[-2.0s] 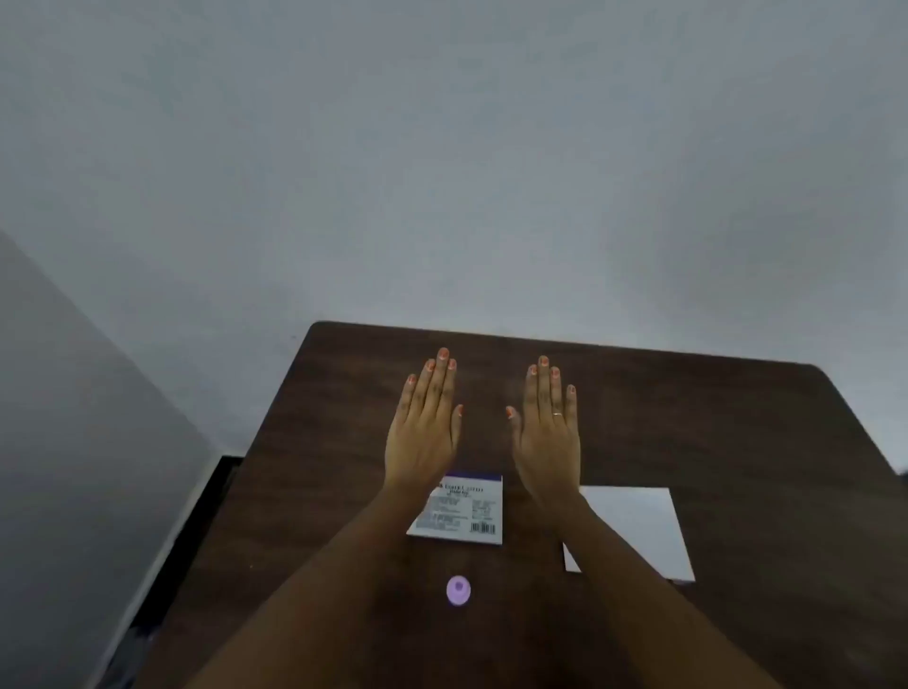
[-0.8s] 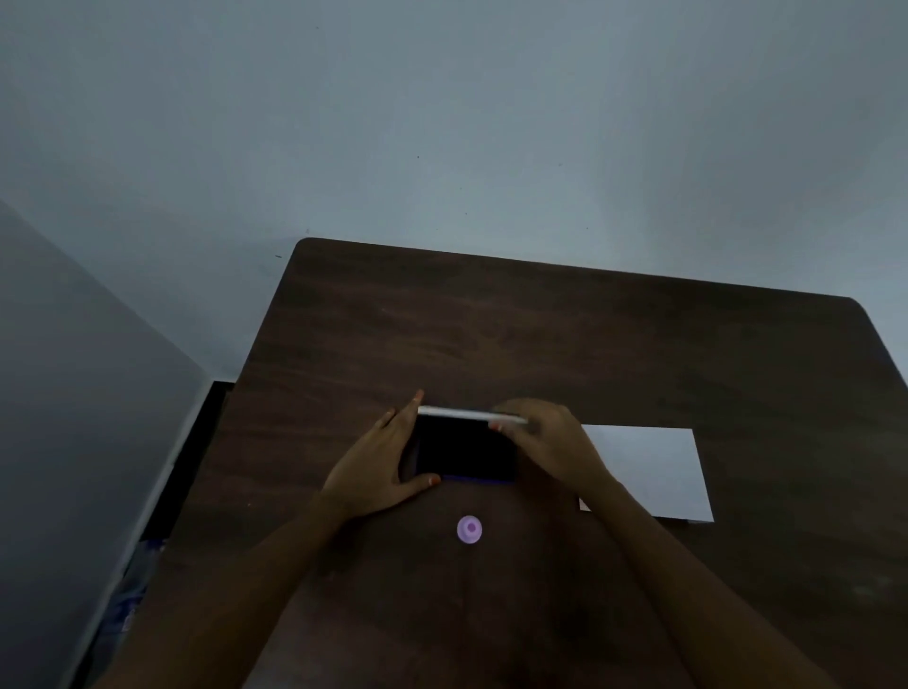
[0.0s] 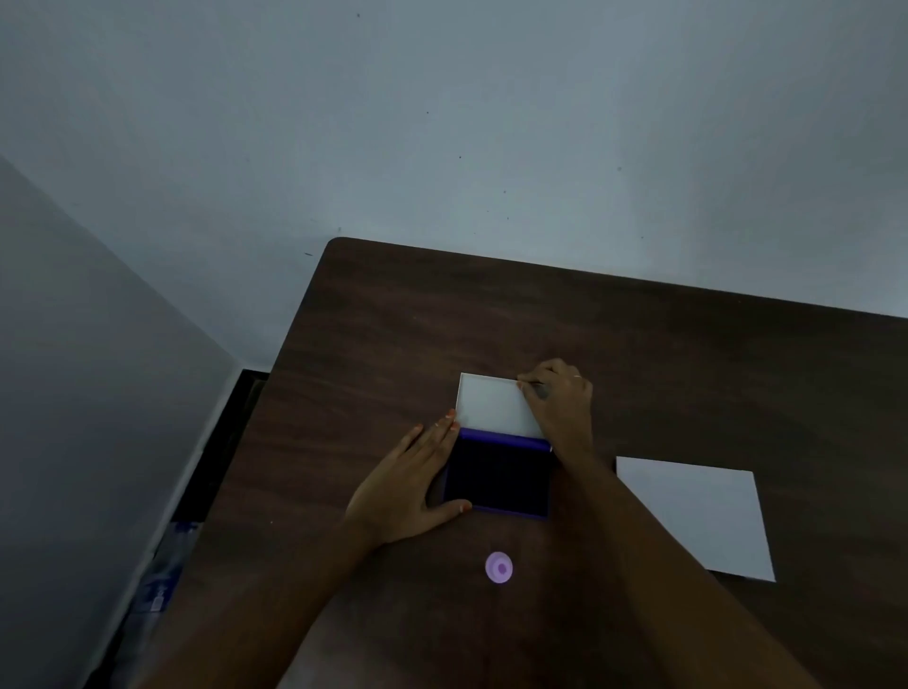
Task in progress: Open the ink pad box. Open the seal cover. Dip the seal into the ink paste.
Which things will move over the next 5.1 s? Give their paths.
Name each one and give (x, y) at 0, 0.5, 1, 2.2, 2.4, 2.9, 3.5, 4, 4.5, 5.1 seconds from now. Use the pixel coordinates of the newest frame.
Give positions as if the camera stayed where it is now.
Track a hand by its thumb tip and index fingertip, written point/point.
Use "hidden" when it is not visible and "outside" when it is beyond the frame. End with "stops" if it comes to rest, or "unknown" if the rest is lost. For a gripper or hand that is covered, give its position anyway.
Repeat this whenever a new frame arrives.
small lilac seal stamp: (499, 567) (499, 567) (505, 560) (561, 530) (560, 526) (513, 474) (514, 438) (492, 452) (472, 452) (468, 452)
left hand: (472, 501)/(458, 417) (461, 485)/(460, 426) (462, 530)/(470, 497) (499, 577)/(501, 544) (510, 588)/(513, 542) (482, 507)/(453, 426) (486, 504)/(457, 415) stops
right hand: (525, 384)/(526, 378) (531, 459)/(524, 449) (491, 566)/(497, 538) (559, 544)/(550, 513) (562, 539)/(552, 510) (506, 474)/(515, 455) (513, 442)/(498, 429) (494, 445)/(495, 437) (469, 448)/(472, 435) (465, 455)/(470, 435)

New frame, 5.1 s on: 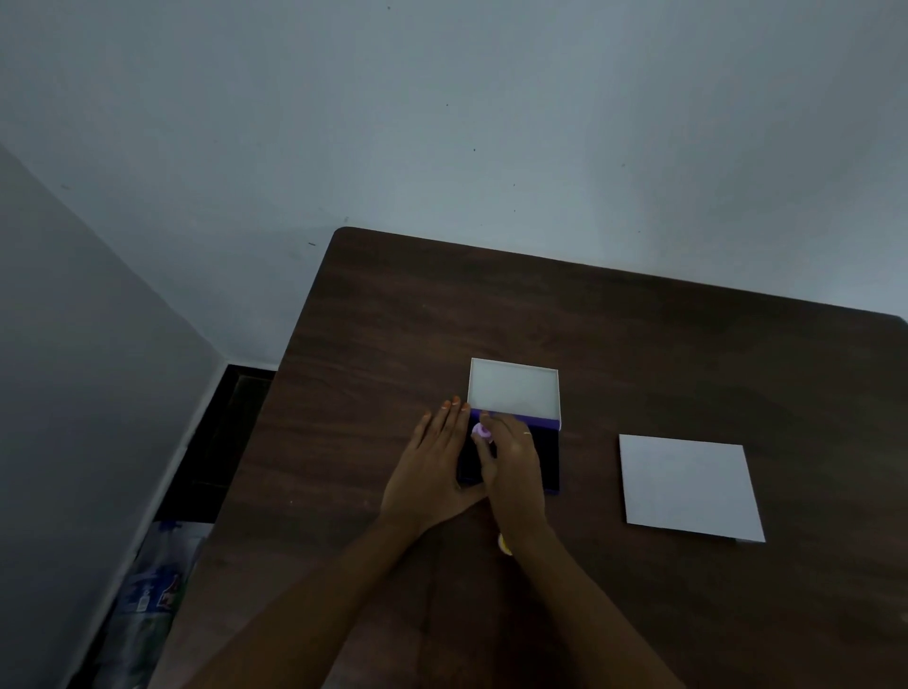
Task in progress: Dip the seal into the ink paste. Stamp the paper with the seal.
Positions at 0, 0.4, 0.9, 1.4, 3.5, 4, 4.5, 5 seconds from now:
small lilac seal stamp: (481, 432) (486, 434) (655, 437) (739, 467) (637, 451) (649, 446) (662, 440) (709, 427)
left hand: (495, 479)/(468, 402) (500, 481)/(471, 403) (550, 447)/(547, 406) (673, 499)/(619, 425) unknown
right hand: (478, 435)/(482, 416) (483, 426)/(483, 423) (652, 441)/(642, 435) (740, 467)/(735, 458) (635, 454)/(631, 445) unknown

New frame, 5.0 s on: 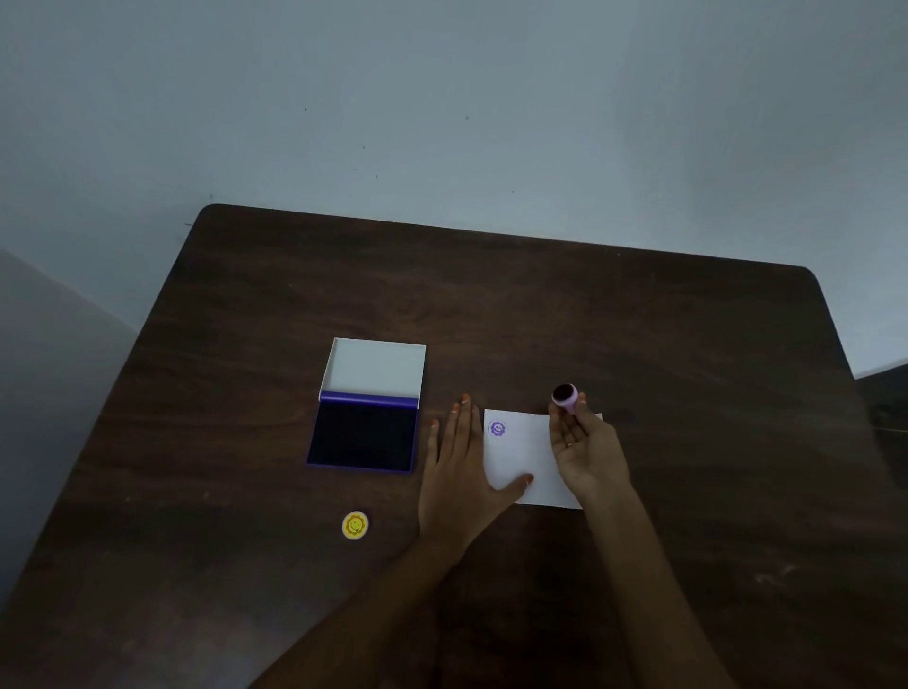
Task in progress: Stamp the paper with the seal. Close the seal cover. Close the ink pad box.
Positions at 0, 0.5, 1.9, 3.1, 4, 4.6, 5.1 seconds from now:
small lilac seal stamp: (566, 396) (557, 398) (417, 515) (360, 547) (345, 516) (349, 509) (349, 507)
left hand: (534, 472)/(474, 396) (532, 473)/(473, 396) (356, 568)/(357, 500) (341, 549)/(360, 535) (282, 500)/(306, 498) (267, 486)/(286, 477) (310, 378)/(300, 356)
right hand: (568, 399)/(564, 394) (561, 401)/(560, 395) (423, 514)/(414, 498) (360, 542)/(371, 521) (344, 504)/(344, 501) (326, 510)/(358, 476) (406, 382)/(432, 366)

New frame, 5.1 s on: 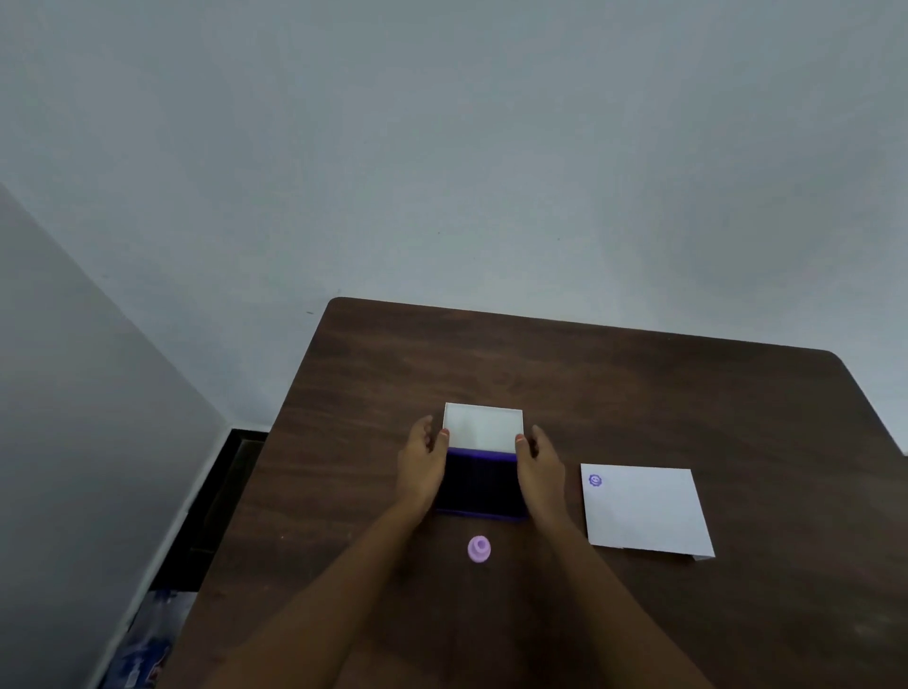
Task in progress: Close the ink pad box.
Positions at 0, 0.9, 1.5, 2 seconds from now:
purple ink pad box with white lid: (481, 460) (484, 471) (480, 485) (479, 488)
left hand: (443, 430)/(428, 413) (445, 444)/(443, 421) (433, 531)/(437, 486) (433, 521)/(436, 469)
right hand: (520, 436)/(534, 424) (528, 437)/(528, 423) (527, 530)/(517, 498) (527, 529)/(518, 491)

